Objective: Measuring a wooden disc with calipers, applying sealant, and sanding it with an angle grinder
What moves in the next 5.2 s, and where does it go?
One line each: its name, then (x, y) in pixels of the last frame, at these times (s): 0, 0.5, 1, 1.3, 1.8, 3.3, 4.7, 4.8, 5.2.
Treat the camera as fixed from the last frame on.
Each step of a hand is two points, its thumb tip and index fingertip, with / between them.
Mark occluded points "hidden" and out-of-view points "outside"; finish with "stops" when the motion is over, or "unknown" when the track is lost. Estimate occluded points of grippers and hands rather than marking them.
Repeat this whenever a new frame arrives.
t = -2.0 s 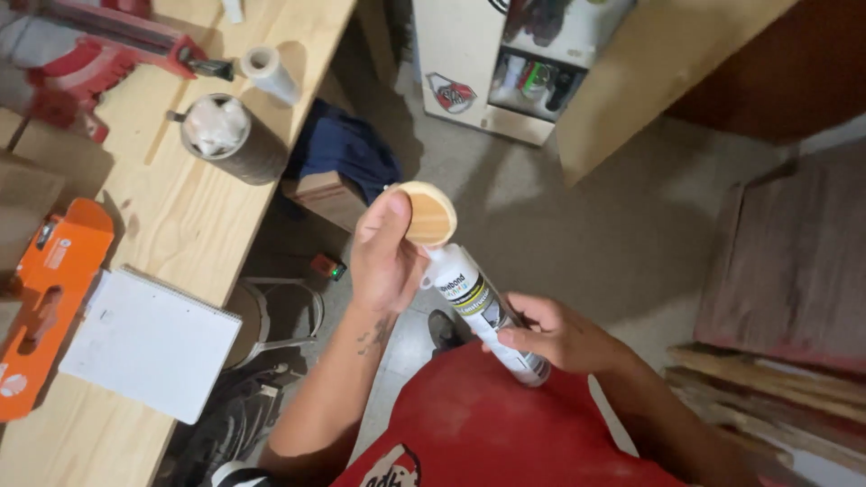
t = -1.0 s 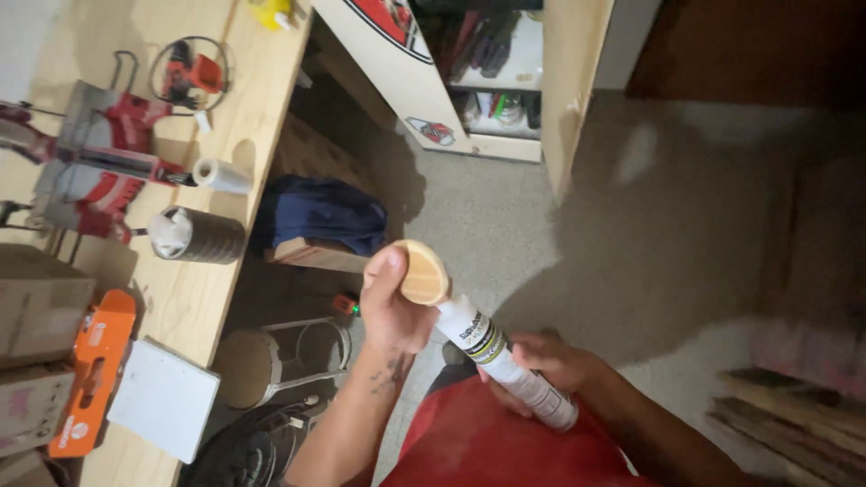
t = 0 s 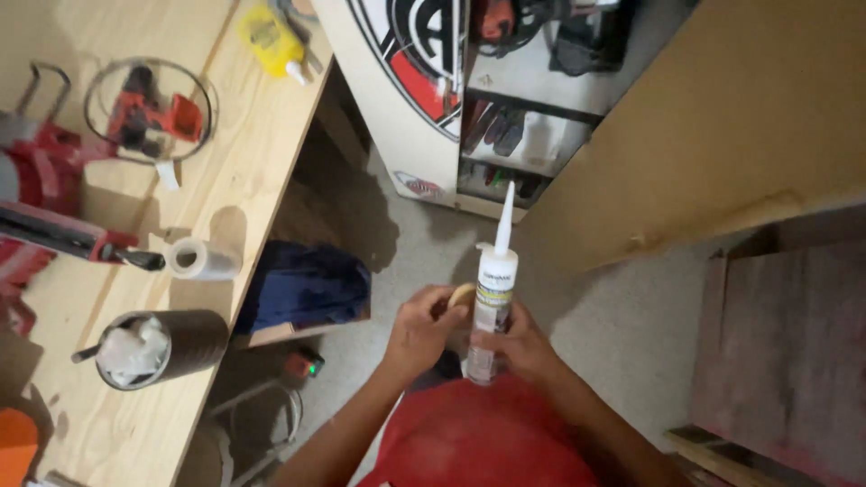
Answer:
round wooden disc: (463, 298) (480, 252) (497, 216) (499, 214) (464, 209) (503, 193) (283, 187) (268, 186) (258, 198)
white sealant tube: (491, 310) (502, 243) (524, 197) (526, 192) (484, 190) (519, 168) (233, 187) (235, 202) (217, 203)
white cabinet door with crest sticker: (406, 88) (406, 88) (356, 5) outside outside outside (433, 45) stops
left hand: (470, 309)/(466, 294) (440, 227)/(440, 224) (463, 96)/(447, 105) (456, 131)/(449, 125) (341, 149)/(345, 133) (476, 123)/(444, 78) (259, 175)/(233, 186) (257, 186)/(243, 198) (239, 195)/(226, 212)
right hand: (468, 341)/(474, 305) (479, 256)/(482, 225) (505, 212)/(504, 190) (504, 210)/(505, 199) (466, 206)/(468, 193) (508, 193)/(504, 185) (236, 189)/(232, 183) (234, 174)/(233, 178) (228, 177)/(223, 178)

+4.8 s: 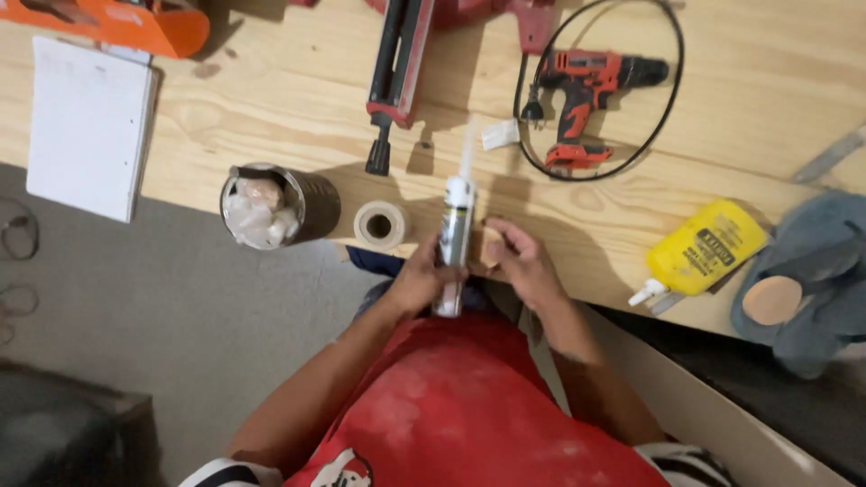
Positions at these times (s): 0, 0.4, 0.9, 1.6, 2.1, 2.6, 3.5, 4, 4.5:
round wooden disc: (489, 248) (476, 232) (486, 237) (486, 248) (490, 250) (490, 250) (490, 250) (490, 250) hidden
white sealant tube: (455, 241) (452, 220) (469, 217) (463, 226) stops
roll of clear stretch film: (382, 225) (382, 225) (382, 225) (394, 248) (356, 360) (291, 413) (375, 475) (519, 414) (582, 372)
left hand: (473, 275)/(464, 240) (462, 248)/(444, 227) (469, 258)/(446, 222) (390, 279)/(384, 258) (340, 421)/(311, 351) (242, 413)/(251, 410) (317, 465)/(321, 428) (449, 316)/(457, 292) (504, 250)/(512, 232)
right hand: (486, 244)/(489, 225) (487, 226)/(491, 208) (496, 233)/(505, 221) (482, 245)/(495, 230) (358, 408)/(361, 359) (267, 455)/(304, 422) (409, 481)/(382, 393) (575, 394)/(521, 347) (653, 356)/(592, 311)

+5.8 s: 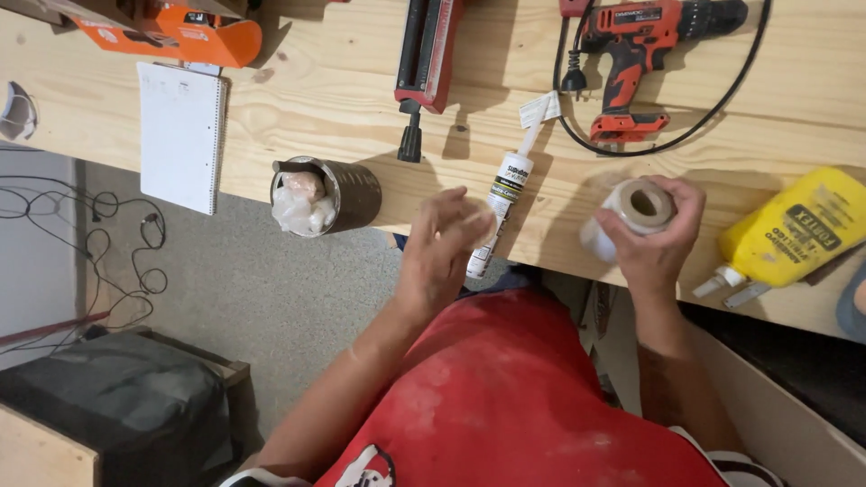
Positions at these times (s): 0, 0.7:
round wooden disc: (472, 223) (338, 314)
roll of clear stretch film: (629, 218) (587, 229)
left hand: (471, 229)/(489, 219) (315, 319)/(322, 322)
right hand: (593, 208)/(662, 184) (560, 226)/(618, 209)

